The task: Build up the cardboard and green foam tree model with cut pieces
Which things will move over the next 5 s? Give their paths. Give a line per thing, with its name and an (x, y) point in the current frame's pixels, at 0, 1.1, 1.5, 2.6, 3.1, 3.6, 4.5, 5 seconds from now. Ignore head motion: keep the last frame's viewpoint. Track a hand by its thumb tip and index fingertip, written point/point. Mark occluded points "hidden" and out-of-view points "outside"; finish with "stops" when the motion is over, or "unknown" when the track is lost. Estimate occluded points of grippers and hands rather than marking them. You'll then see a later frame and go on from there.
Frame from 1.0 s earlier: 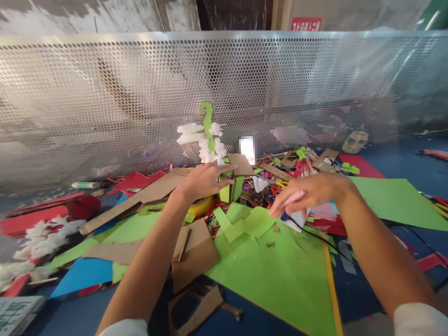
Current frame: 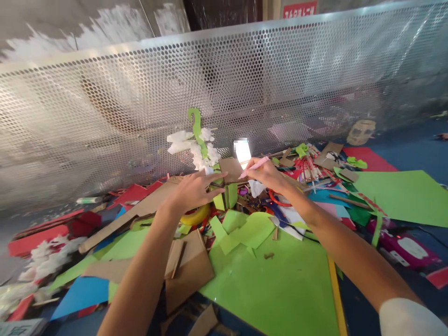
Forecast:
pink pen: (255, 167) (254, 165) (255, 166) (254, 169) (253, 167) (255, 166) (256, 165) (242, 172)
brown cardboard piece: (232, 170) (232, 170) (232, 171) (234, 177) (233, 177) (234, 178) (236, 186) (236, 189)
curved light green strip: (248, 232) (256, 223) stops
left hand: (223, 188)/(225, 173) (223, 189)/(225, 174) (223, 190)/(226, 175) (223, 201)/(227, 185) (223, 202)/(227, 185) (224, 202)/(227, 185) (225, 211)/(233, 192) (225, 211)/(233, 191)
right hand: (243, 171)/(246, 175) (242, 168)/(246, 171) (241, 169)/(245, 171) (242, 172)/(244, 174) (242, 170)/(243, 172) (244, 168)/(244, 170) (247, 159)/(238, 166) (229, 179)/(226, 181)

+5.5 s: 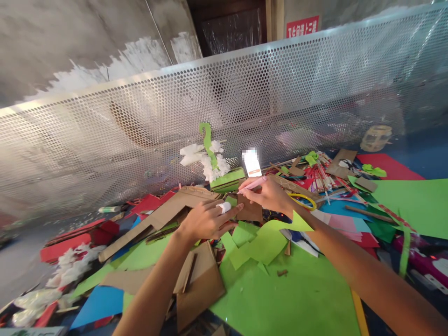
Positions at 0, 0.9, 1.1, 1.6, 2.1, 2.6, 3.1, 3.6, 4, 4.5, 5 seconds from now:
pink pen: (253, 185) (261, 177) (261, 177) (252, 182) (251, 184) (261, 175) (262, 176) (252, 182) (251, 183) (260, 179) (262, 177)
brown cardboard piece: (249, 206) (245, 197) (246, 196) (247, 200) (246, 201) (247, 198) (246, 197) (247, 200) (246, 200) (246, 197) (246, 196)
right hand: (240, 191)/(238, 194) (248, 180)/(247, 176) (249, 177)/(247, 172) (239, 187)/(237, 191) (239, 188)/(237, 193) (248, 177)/(242, 177) (250, 178)/(247, 173) (239, 186)/(238, 192) (241, 186)/(238, 191) (245, 184)/(244, 189) (249, 182)/(248, 188)

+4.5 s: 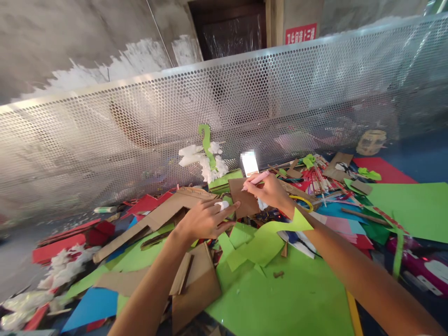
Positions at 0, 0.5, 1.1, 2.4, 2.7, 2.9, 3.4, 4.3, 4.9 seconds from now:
pink pen: (257, 180) (259, 178) (262, 183) (251, 256) (233, 283) (215, 307) stops
brown cardboard piece: (244, 198) (243, 197) (242, 193) (235, 259) (213, 233) (214, 228) (218, 240) (214, 224) (216, 224)
curved light green strip: (266, 239) (266, 239) (267, 243) outside outside stops
left hand: (234, 222)/(241, 202) (235, 222)/(241, 201) (232, 215)/(236, 194) (224, 249)/(216, 249) (202, 241)/(203, 245) (203, 241)/(205, 243) (207, 251)/(210, 249) (212, 238)/(209, 241) (212, 237)/(213, 240)
right hand: (242, 185)/(241, 190) (246, 183)/(245, 189) (247, 185)/(251, 183) (238, 246)/(236, 237) (251, 238)/(240, 234) (237, 240)/(232, 233) (233, 246)/(232, 236) (271, 233)/(268, 234) (281, 228)/(279, 217)

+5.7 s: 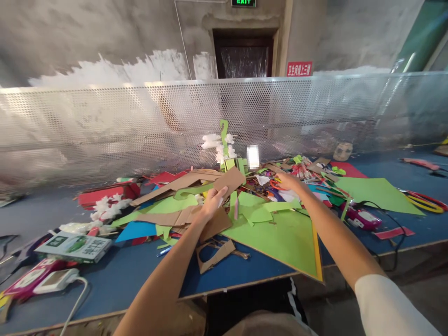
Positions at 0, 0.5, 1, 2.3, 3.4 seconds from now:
brown cardboard piece: (229, 181) (225, 179) (219, 176) (228, 175) (226, 177)
scissors with orange and yellow handles: (279, 176) (278, 168) hidden (249, 195) (243, 205)
left hand: (228, 187)/(224, 195) (225, 184)/(222, 189) (219, 179)/(214, 188) (226, 184)/(225, 191) (225, 185)/(224, 190)
right hand: (277, 184)/(275, 179) (281, 174)/(278, 165) unknown

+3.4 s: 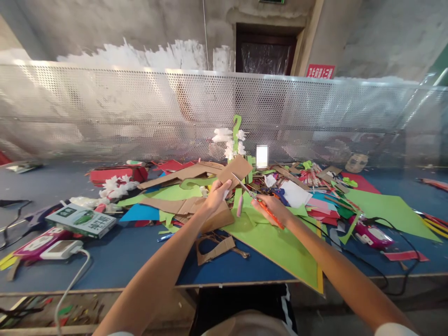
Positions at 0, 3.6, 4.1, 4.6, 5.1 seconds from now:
brown cardboard piece: (234, 173) (239, 172) (241, 176) (251, 204) (250, 178)
scissors with orange and yellow handles: (259, 203) hidden hidden (274, 188) (275, 186)
left hand: (233, 181)/(230, 186) (238, 181)/(236, 183) (239, 183)/(236, 186) (238, 204)/(235, 202) (255, 190)/(249, 196)

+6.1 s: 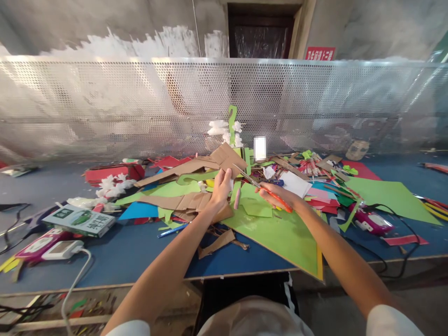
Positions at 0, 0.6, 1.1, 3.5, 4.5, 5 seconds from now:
brown cardboard piece: (228, 160) (228, 160) (227, 160) (221, 168) (246, 164) (248, 167)
scissors with orange and yellow handles: (264, 189) (262, 189) (261, 191) (270, 192) (269, 213) (269, 213)
left hand: (231, 167)/(228, 177) (232, 167)/(230, 175) (231, 167)/(226, 178) (222, 166)/(217, 178) (250, 166)/(243, 172) (250, 170)/(246, 172)
right hand: (255, 194)/(259, 195) (251, 191)/(256, 196) (248, 187)/(254, 197) (258, 195)/(267, 198) (247, 172)/(247, 170) (248, 175)/(248, 170)

